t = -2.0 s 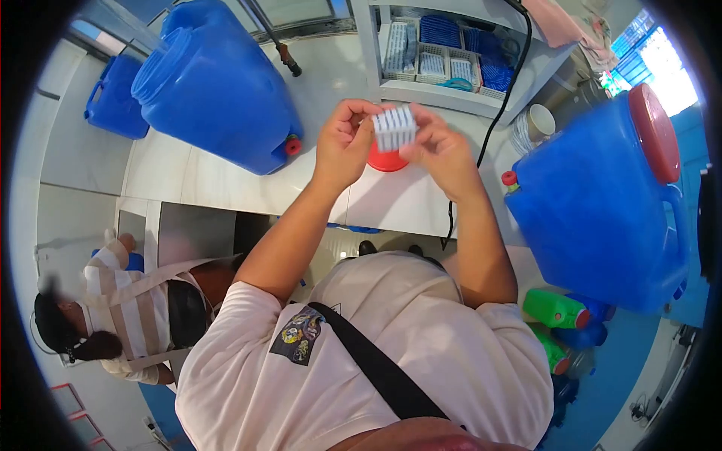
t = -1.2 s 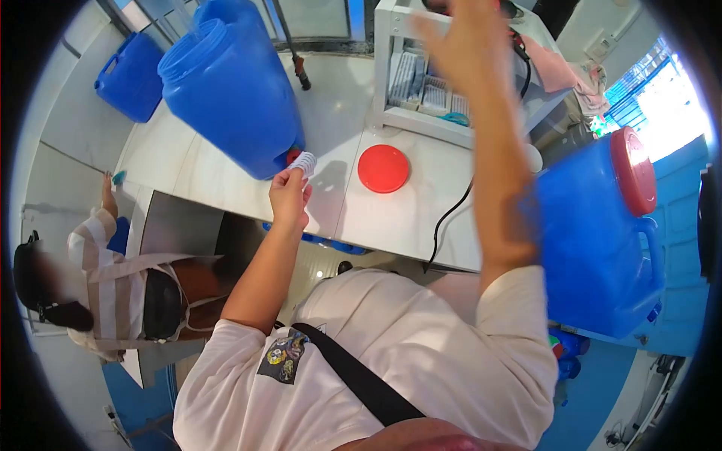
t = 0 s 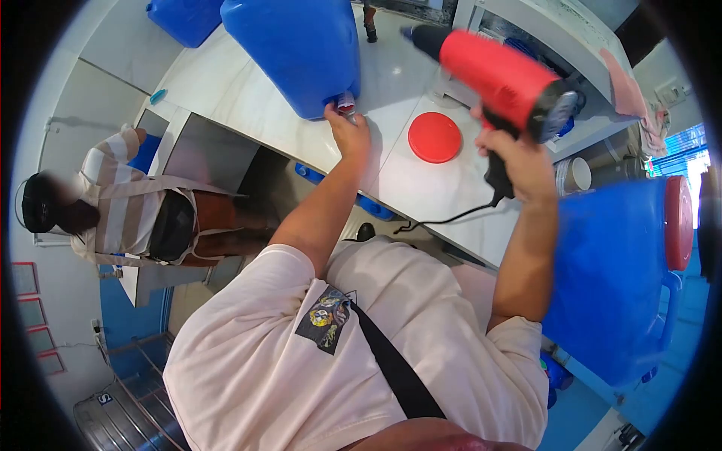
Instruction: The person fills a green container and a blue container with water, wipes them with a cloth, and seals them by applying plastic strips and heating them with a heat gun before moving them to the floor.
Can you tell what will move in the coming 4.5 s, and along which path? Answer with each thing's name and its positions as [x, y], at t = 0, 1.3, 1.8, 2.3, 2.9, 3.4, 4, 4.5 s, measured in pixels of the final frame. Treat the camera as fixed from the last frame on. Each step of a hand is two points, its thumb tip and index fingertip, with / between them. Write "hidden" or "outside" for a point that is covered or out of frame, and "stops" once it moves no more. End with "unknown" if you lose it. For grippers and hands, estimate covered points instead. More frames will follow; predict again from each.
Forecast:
white printed plastic seal strip: [345, 104] [339, 101] [328, 97] hidden hidden hidden hidden hidden
red and black heat gun: [502, 79] [473, 105] outside outside outside outside hidden hidden
open blue water container: [296, 51] [296, 51] [285, 24] [288, 31] [306, 19] stops
left hand: [356, 113]/[333, 103] [339, 115]/[323, 110] outside [240, 18]/[241, 8] [287, 99]/[296, 101] [447, 305]/[438, 297] [547, 365]/[548, 357] [561, 300]/[560, 290]
right hand: [487, 136]/[482, 108] [463, 159]/[454, 121] outside [457, 31]/[470, 14] [407, 391]/[405, 392] [451, 382]/[450, 381] [464, 408]/[458, 409] [528, 376]/[525, 378]

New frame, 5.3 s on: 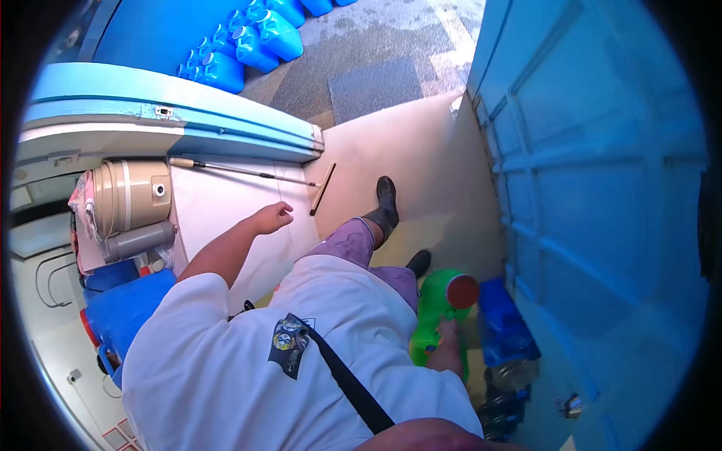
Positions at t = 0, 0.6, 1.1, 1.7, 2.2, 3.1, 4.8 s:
green container with red lid: [442, 310] [479, 191] [443, 84] [439, 63] [445, 83] [427, 28] hidden
left hand: [291, 219]/[290, 210] [280, 103]/[280, 99] [272, 55]/[270, 56] [275, 35]/[274, 38] [261, 43]/[260, 47] [262, 33]/[260, 39] [388, 52]/[393, 54]
right hand: [440, 315]/[445, 321] [461, 211]/[468, 219] [427, 78]/[443, 87] [419, 58]/[431, 67] [421, 60]/[437, 68] [401, 18]/[416, 22] outside/[316, 3]

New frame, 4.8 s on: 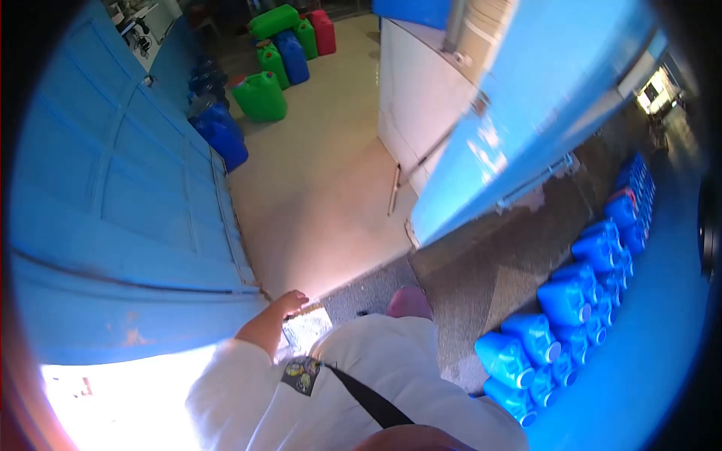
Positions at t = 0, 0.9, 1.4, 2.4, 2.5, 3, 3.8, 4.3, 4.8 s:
left hand: [310, 299]/[309, 301] [223, 149]/[220, 154] [253, 41]/[251, 42] [406, 2]/[404, 2] outside/[433, 2] [511, 16]/[504, 18] [509, 6]/[510, 14] [537, 7]/[541, 17] [531, 1]/[537, 12]
right hand: [442, 397]/[442, 393] [283, 33]/[284, 34] [341, 46]/[344, 51] [420, 20]/[424, 26] [425, 11]/[428, 17] outside [555, 29]/[562, 32] [544, 11]/[548, 21] outside

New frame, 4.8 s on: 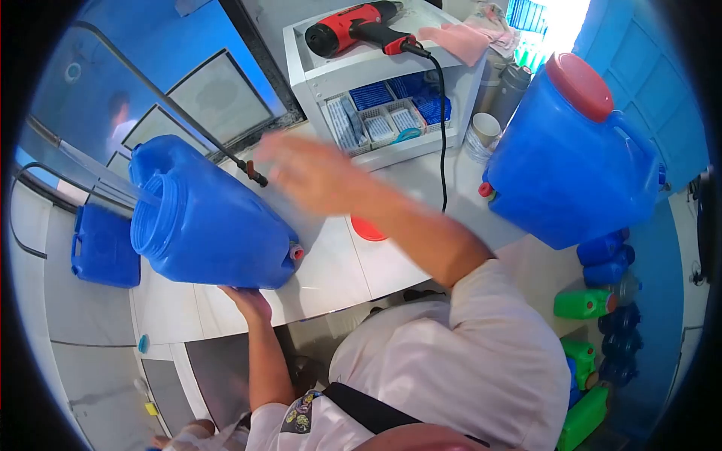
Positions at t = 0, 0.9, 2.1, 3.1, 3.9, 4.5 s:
open blue water container: [212, 220] [219, 223] [208, 237] [209, 222] [213, 222] [206, 216]
pink cloth: [460, 41] [323, 196] [192, 214] [198, 166] [207, 175] [214, 257]
left hand: [216, 282]/[223, 261] [119, 242]/[146, 215] [116, 254]/[144, 217] [120, 257]/[146, 220] [122, 256]/[144, 220] [111, 256]/[142, 218]
right hand: [285, 165]/[271, 148] [343, 152]/[314, 146] [219, 235]/[196, 218] [218, 167]/[203, 164] [216, 181]/[198, 170] [233, 282]/[205, 282]

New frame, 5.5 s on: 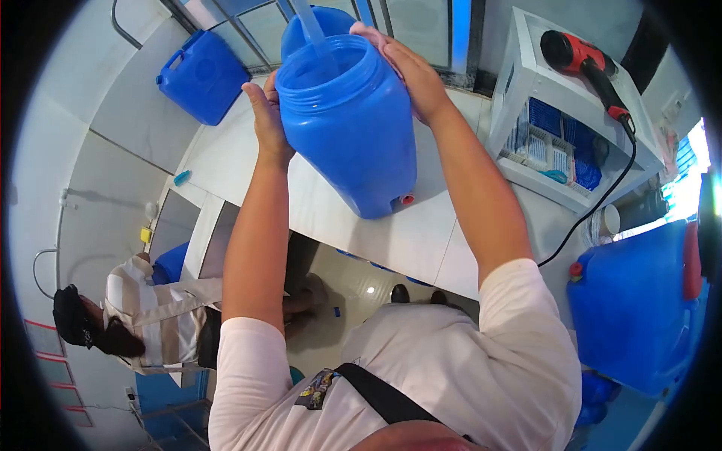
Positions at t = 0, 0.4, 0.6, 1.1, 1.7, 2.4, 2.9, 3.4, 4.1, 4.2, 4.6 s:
open blue water container: [347, 118] [348, 105] [347, 102] [344, 103] [340, 88] [336, 117] [349, 139] [349, 139] [349, 139] [349, 139] [346, 124]
pink cloth: [371, 38] [409, 154] [393, 61] [375, 80] [345, 115] [369, 156] [437, 186] [396, 241] [331, 258] [337, 252] [269, 174]
left hand: [240, 85]/[295, 66] [241, 89]/[290, 70] [242, 90]/[291, 69] [241, 90]/[290, 68] [236, 84]/[294, 66] [244, 98]/[295, 64] [367, 248]/[350, 211] [363, 240]/[368, 227] [349, 226]/[361, 221] [349, 231]/[359, 225] [310, 158]/[285, 132]
right hand: [388, 56]/[373, 35] [421, 126]/[409, 104] [403, 73]/[390, 57] [364, 31]/[348, 41] [336, 158]/[323, 120] [365, 183]/[349, 156] [454, 178]/[438, 163] [400, 221]/[394, 215] [297, 224]/[311, 200] [308, 226]/[314, 198] [391, 106]/[401, 86]

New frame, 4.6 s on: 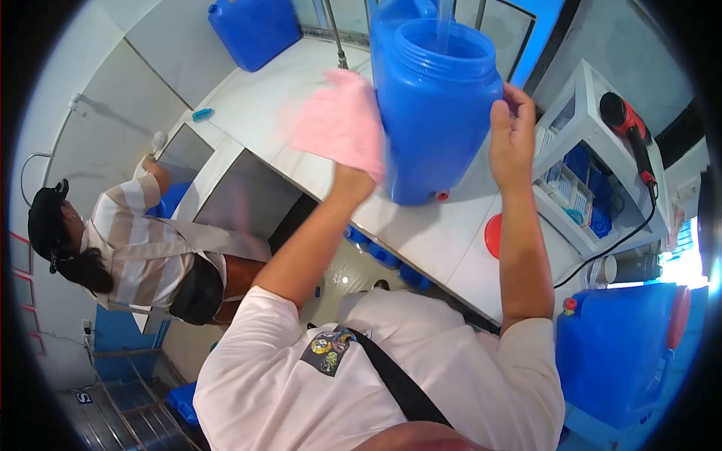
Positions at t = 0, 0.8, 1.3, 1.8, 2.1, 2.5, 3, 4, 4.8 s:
open blue water container: [432, 104] [438, 92] [445, 95] [436, 95] [435, 99] [433, 97] [433, 97] [433, 94] [432, 90]
pink cloth: [341, 124] [377, 26] [383, 88] [368, 71] [386, 190] [489, 223] [533, 231] [491, 144] [482, 43]
left hand: [395, 122]/[370, 89] [407, 38]/[413, 22] [427, 101]/[435, 75] [385, 61]/[391, 51] [379, 150]/[383, 151] [485, 226]/[482, 188] [466, 271]/[468, 245] [385, 49]/[394, 31] [384, 49]/[395, 32]
right hand: [493, 104]/[500, 91] [502, 115]/[507, 88] [503, 118]/[506, 90] [498, 122]/[506, 90] [478, 134]/[505, 98] [513, 223]/[479, 213] [537, 226]/[540, 207] [499, 128]/[497, 99] [511, 58]/[475, 39]

